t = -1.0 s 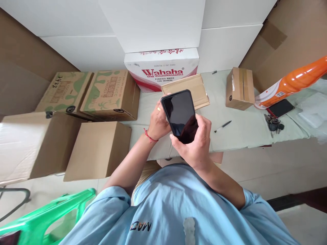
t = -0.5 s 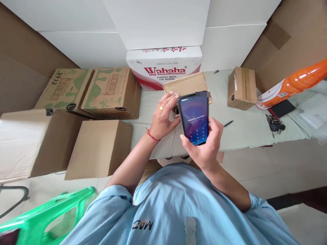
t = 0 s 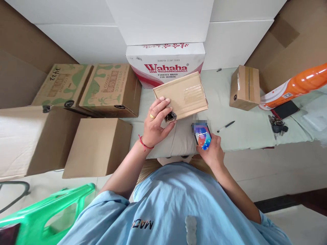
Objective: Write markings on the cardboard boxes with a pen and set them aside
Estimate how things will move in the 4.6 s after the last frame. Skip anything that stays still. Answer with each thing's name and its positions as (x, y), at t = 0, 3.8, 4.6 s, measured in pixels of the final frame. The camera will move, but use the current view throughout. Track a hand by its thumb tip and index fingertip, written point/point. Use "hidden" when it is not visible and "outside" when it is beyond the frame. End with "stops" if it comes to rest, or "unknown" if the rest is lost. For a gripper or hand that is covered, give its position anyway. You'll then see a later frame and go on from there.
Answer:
black smartphone: (202, 135) (194, 139) (199, 138)
larger plain cardboard box: (181, 97) (250, 121) (250, 121)
plain taped cardboard box: (98, 148) (124, 140) (145, 136)
left hand: (176, 121)/(173, 109) (120, 164)/(116, 168) unknown
right hand: (198, 145)/(208, 135) (195, 147)/(202, 134) (182, 149)/(182, 139)

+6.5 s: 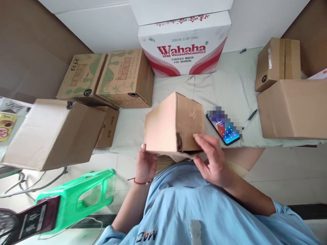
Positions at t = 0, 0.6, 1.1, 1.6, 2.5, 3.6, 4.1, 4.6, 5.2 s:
plain taped cardboard box: (174, 127) (176, 131) (189, 122) (177, 121) (178, 126) (185, 120) (189, 128) (170, 131) (172, 128)
black pen: (249, 119) (249, 119) (249, 119) (249, 119) (249, 119) (249, 119) (249, 119) (250, 119) (283, 113)
left hand: (143, 143)/(150, 141) (139, 151)/(146, 143) unknown
right hand: (195, 155)/(194, 136) (203, 143)/(205, 124) (208, 135)/(206, 130) (202, 146)/(200, 136) (214, 141)/(214, 126) (152, 166)/(147, 161) (264, 124)/(255, 119) (252, 125)/(246, 121) (275, 106)/(281, 114)

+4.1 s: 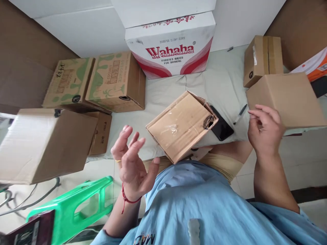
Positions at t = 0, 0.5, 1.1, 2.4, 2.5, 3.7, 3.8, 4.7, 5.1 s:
plain taped cardboard box: (182, 127) (163, 131) (165, 127) (165, 130) (165, 130) (165, 130) (164, 129) (173, 130) (173, 125)
black pen: (240, 114) (241, 114) (267, 105) (201, 103) (200, 101) (218, 114) (222, 115) (236, 119) (241, 118)
left hand: (155, 156)/(145, 140) (172, 157)/(169, 142) (188, 155)/(185, 131) (188, 157)/(185, 132) (188, 157)/(185, 132) (188, 156)/(185, 132) (188, 156)/(184, 133) (178, 163)/(173, 136) (164, 162)/(154, 103)
right hand: (253, 118)/(244, 113) (243, 119)/(238, 116) (260, 100)/(266, 106) (178, 99)/(178, 103) (178, 100)/(178, 103) (194, 107)/(193, 104) unknown

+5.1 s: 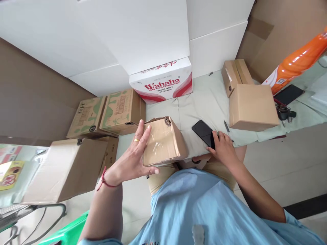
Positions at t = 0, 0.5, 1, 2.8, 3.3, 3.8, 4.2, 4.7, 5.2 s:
black smartphone: (205, 133) (199, 132) (198, 131) (199, 136) (198, 137) stops
larger plain cardboard box: (253, 108) (253, 108) (253, 108) (253, 108) (253, 108) (253, 108) (253, 108) (264, 101) (268, 102)
plain taped cardboard box: (164, 142) (162, 144) (173, 139) (158, 146) (177, 136) (192, 127) (211, 102) (222, 100) (226, 99)
left hand: (160, 173)/(148, 127) (163, 175)/(155, 130) (182, 166)/(167, 131) (121, 148)/(128, 133) (141, 162)/(142, 118) (156, 149)/(151, 122) (166, 153)/(168, 140) (172, 155)/(174, 143) (170, 156)/(172, 146)
right hand: (208, 145)/(212, 131) (206, 144)/(213, 134) (206, 144)/(214, 131) (199, 146)/(207, 133) (222, 137)/(205, 145) (221, 131)/(215, 129) (227, 109)/(225, 111) (237, 104)/(236, 109) (240, 104)/(241, 108)

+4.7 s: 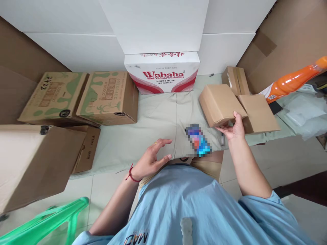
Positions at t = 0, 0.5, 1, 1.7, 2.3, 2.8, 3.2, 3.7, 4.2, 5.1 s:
plain taped cardboard box: (222, 105) (226, 106) (217, 90) stops
green-printed coconut cardboard box: (107, 98) (107, 98) (107, 98) (110, 96) (114, 99) (157, 123) (155, 123) (157, 131) (161, 131) (166, 129)
left hand: (170, 155)/(173, 143) (168, 156)/(170, 145) (162, 152)/(162, 142) (125, 105)/(88, 96) (132, 111)/(96, 98) (144, 149)/(132, 136) (113, 109)/(126, 110) (93, 144)/(117, 138) (131, 146)/(123, 134) (135, 140)/(139, 138)
right hand: (234, 112)/(231, 116) (237, 112)/(235, 116) (228, 102)/(228, 105) (219, 135)/(222, 134) (214, 136)/(216, 136) (197, 140)/(198, 136) (187, 151)/(184, 145) (186, 139)/(181, 137) (192, 142)/(187, 141) (202, 147)/(198, 134)

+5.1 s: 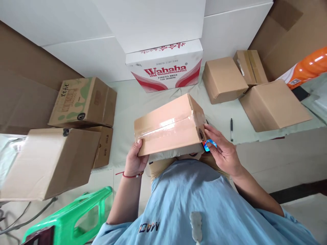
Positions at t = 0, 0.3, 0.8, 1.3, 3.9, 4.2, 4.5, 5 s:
green-printed coconut cardboard box: (170, 126) (163, 128) (170, 143) (173, 140) (155, 145) (133, 126) (137, 126) (143, 136)
left hand: (140, 139)/(145, 136) (128, 141)/(139, 138) (138, 149)/(141, 144) (152, 151)/(147, 140) unknown
right hand: (208, 144)/(202, 131) (203, 145)/(200, 133) (209, 134)/(200, 128) (213, 131)/(209, 124) (170, 156)/(151, 147) (157, 152)/(142, 147) (221, 122)/(221, 116) (229, 128)/(229, 121)

